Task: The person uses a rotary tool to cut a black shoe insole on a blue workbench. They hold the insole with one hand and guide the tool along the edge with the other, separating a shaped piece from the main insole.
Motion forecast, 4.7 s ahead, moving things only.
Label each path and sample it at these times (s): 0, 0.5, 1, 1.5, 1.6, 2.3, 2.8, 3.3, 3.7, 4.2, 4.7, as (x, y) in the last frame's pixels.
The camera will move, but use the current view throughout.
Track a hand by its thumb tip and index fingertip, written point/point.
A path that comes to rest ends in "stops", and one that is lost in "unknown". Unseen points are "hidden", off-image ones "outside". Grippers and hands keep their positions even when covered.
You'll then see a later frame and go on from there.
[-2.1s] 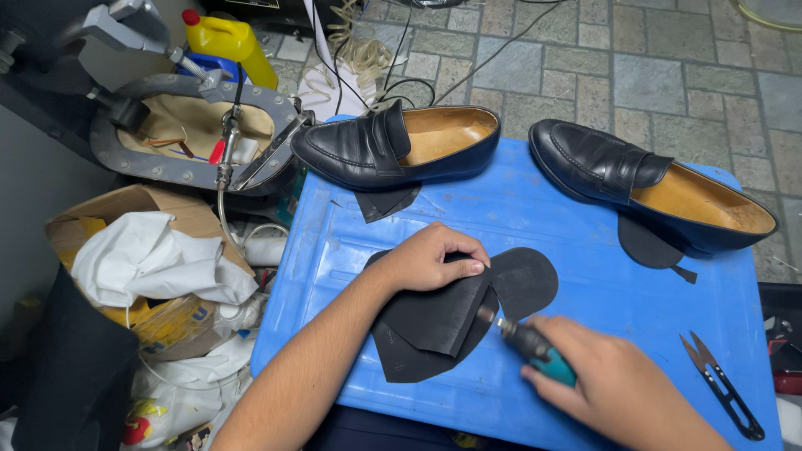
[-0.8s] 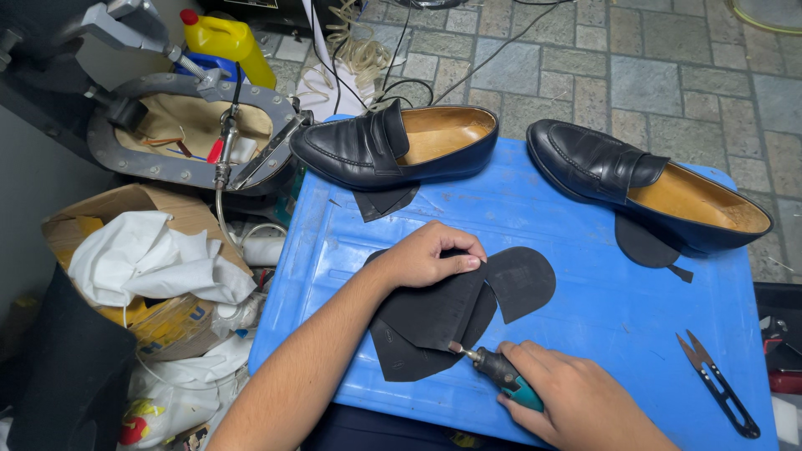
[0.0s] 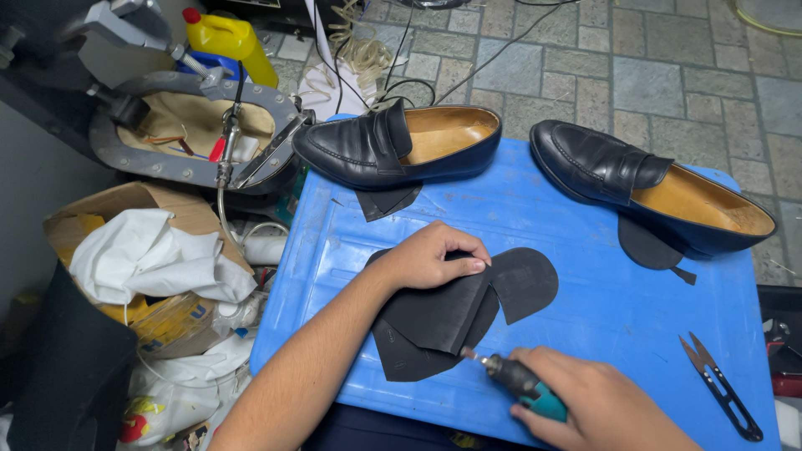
teal and black rotary tool: (545, 401) (546, 388) (565, 375) (553, 370) stops
black rubber half-sole piece: (430, 303) (432, 297) (429, 291) (434, 289) (435, 290) (434, 286) stops
left hand: (481, 268)/(488, 265) (484, 263)/(480, 247) (446, 353)/(459, 283) (453, 341)/(464, 276) (453, 341)/(464, 276) (457, 335)/(461, 272) (460, 331)/(463, 268) (464, 328)/(461, 268) stops
right hand: (518, 414)/(511, 365) (517, 400)/(518, 352) (533, 392)/(531, 342) (529, 386)/(521, 340) (528, 386)/(522, 341) (524, 387)/(520, 341) (521, 379)/(523, 329) (520, 383)/(520, 330) (518, 387)/(518, 333) (516, 378)/(521, 331) (518, 381)/(520, 330)

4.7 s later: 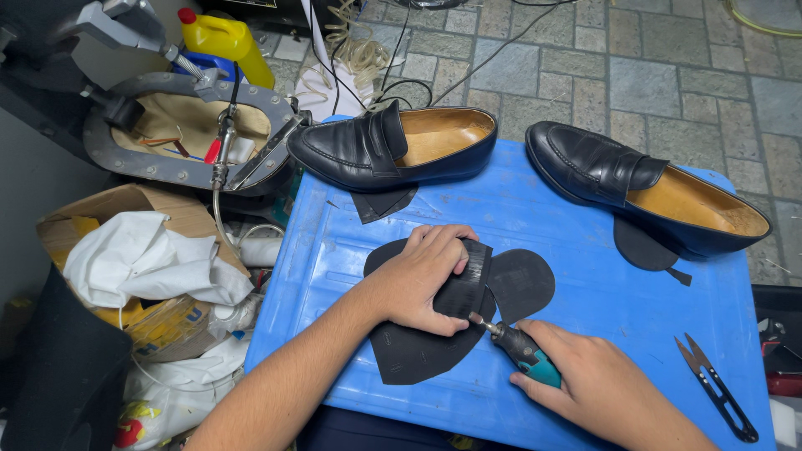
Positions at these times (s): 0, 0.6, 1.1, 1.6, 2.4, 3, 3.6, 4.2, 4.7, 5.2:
teal and black rotary tool: (543, 368) (544, 366) (543, 369) (549, 362) (542, 367) (543, 369) (545, 366) (568, 362) (553, 355) (545, 355)
black rubber half-sole piece: (430, 284) (429, 284) (429, 284) (430, 284) (430, 283) (430, 284) (431, 284) (426, 303) (423, 316) (422, 316)
left hand: (460, 327)/(452, 270) (459, 328)/(453, 270) (461, 326)/(452, 271) (458, 327)/(451, 270) (459, 328)/(452, 271) (460, 328)/(452, 271) (459, 328)/(452, 269) (476, 295)/(483, 253) (476, 282)/(475, 286) (476, 280)/(475, 286)
right hand: (514, 382)/(516, 331) (514, 381)/(518, 337) (516, 383)/(519, 334) (517, 378)/(524, 330) (511, 380)/(516, 332) (518, 384)/(519, 336) (517, 380)/(521, 332) (537, 375)/(541, 329) (524, 363)/(530, 310) (518, 363)/(524, 312)

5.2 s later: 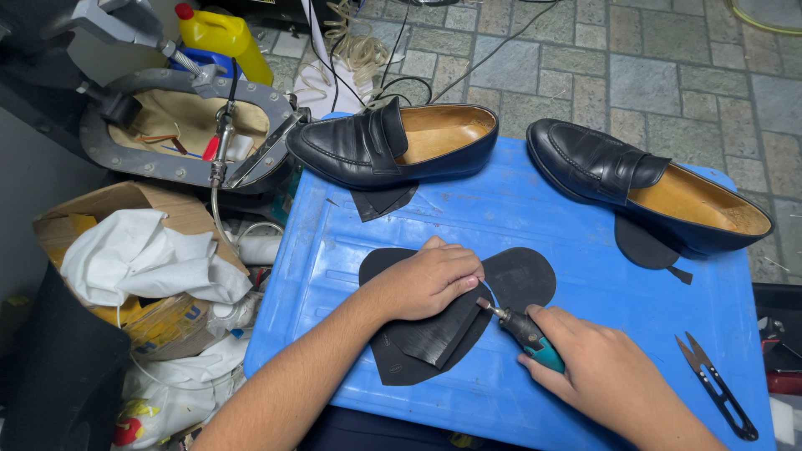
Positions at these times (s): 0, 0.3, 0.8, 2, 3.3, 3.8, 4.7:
teal and black rotary tool: (546, 355) (541, 362) (533, 369) (520, 396) (545, 359) (556, 385) (580, 338)
left hand: (477, 280)/(476, 285) (477, 281)/(475, 285) (475, 275)/(474, 281) (473, 269)/(471, 279) (476, 276)/(475, 283) (460, 256)/(457, 273) (466, 263)/(457, 280)
right hand: (519, 362)/(525, 311) (517, 376)/(519, 324) (514, 380)/(513, 328) (505, 404)/(500, 356) (525, 368)/(523, 312) (526, 403)/(521, 349) (571, 311)/(537, 285)

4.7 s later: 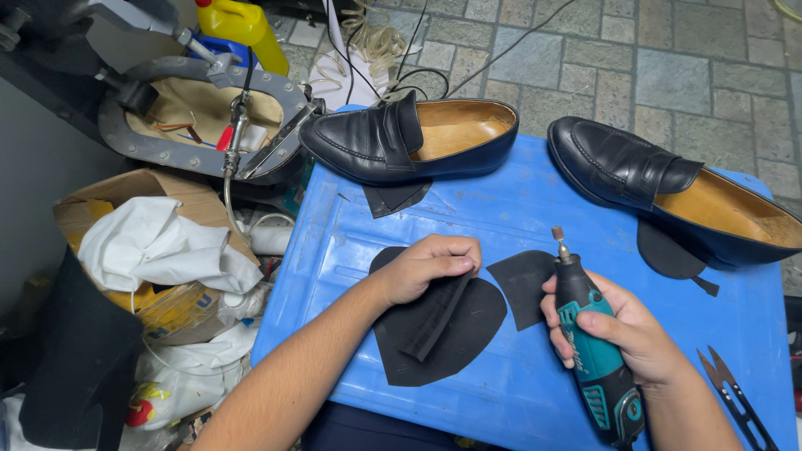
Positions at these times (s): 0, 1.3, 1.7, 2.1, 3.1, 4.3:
teal and black rotary tool: (594, 345) (588, 326) (586, 329) (618, 335) (619, 332) (626, 334)
black rubber half-sole piece: (419, 309) (420, 286) (420, 286) (420, 286) (448, 285) (451, 275)
left hand: (476, 263)/(466, 279) (598, 435)/(566, 356) (595, 435)/(568, 359) (537, 386)/(532, 342) (418, 243)/(431, 226) (474, 267)/(453, 213)
right hand: (585, 316)/(550, 287) (599, 281)/(572, 258) (595, 281)/(567, 260) (583, 321)/(583, 277) (586, 316)/(613, 270) (499, 297)/(498, 273)

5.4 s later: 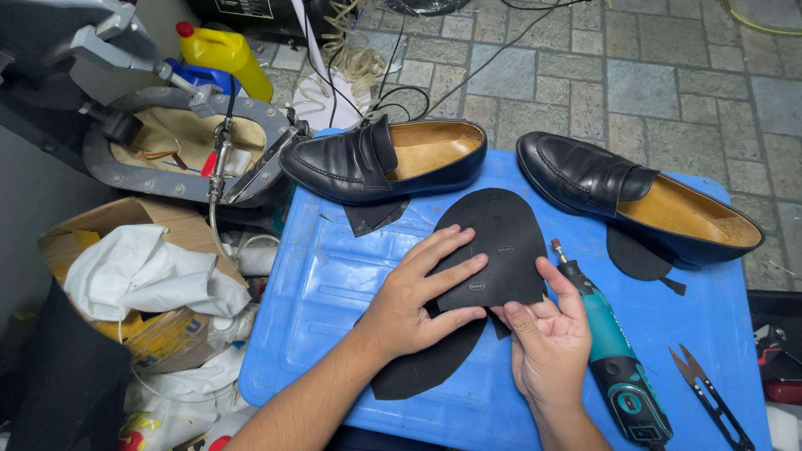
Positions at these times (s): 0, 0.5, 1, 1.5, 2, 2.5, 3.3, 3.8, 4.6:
teal and black rotary tool: (605, 341) (605, 341) (605, 341) (605, 341) (605, 341) (605, 341) (605, 341) (605, 341) (604, 309)
black rubber half-sole piece: (489, 254) (481, 289) (452, 321) (447, 316) (448, 318) (338, 307) (360, 292) stops
black rubber half-sole piece: (425, 358) (425, 358) (425, 358) (425, 358) (425, 358) (409, 355) (534, 334) (428, 287) (425, 280)
left hand: (482, 320)/(485, 260) (476, 329)/(481, 309) (450, 312)/(454, 283) (455, 299)/(453, 288) (453, 294)/(439, 284) (375, 251)/(369, 226) (447, 315)/(453, 290) (442, 270)/(452, 241) (585, 407)/(565, 344)
right hand: (512, 308)/(540, 264) (499, 317)/(514, 302) (478, 310)/(477, 285) (471, 302)/(471, 289) (473, 296)/(499, 282) (448, 349)/(455, 301) (527, 365)/(546, 323) (569, 329)/(615, 282) (630, 285)/(597, 252)

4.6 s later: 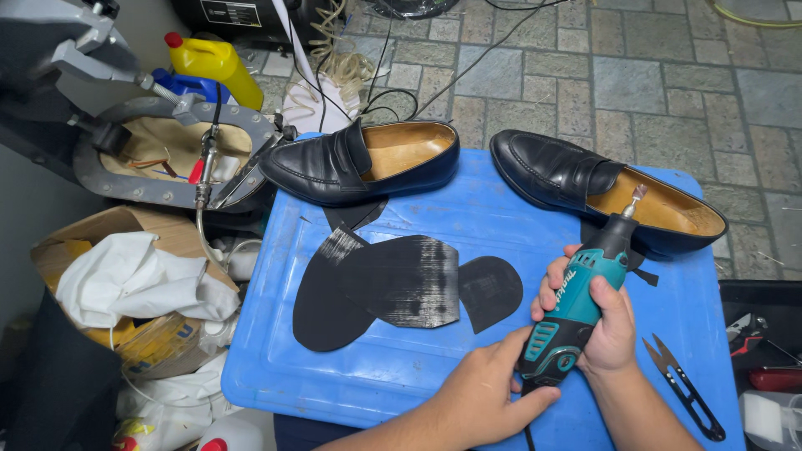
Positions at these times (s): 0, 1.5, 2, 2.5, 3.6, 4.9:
teal and black rotary tool: (576, 304) (568, 315) (571, 323) (565, 346) (547, 348) (543, 343)
black rubber half-sole piece: (405, 281) (405, 281) (413, 295) (425, 301) stops
small black rubber heel piece: (490, 289) (294, 237) stops
left hand: (557, 402)/(540, 341) (314, 260)/(289, 234) (447, 283)/(442, 248) (462, 270)/(461, 271) stops
right hand: (599, 280)/(569, 249) (572, 296)/(545, 270) (560, 303)/(543, 258) (528, 364)/(528, 296) (520, 364)/(514, 301) (516, 355)/(515, 293)

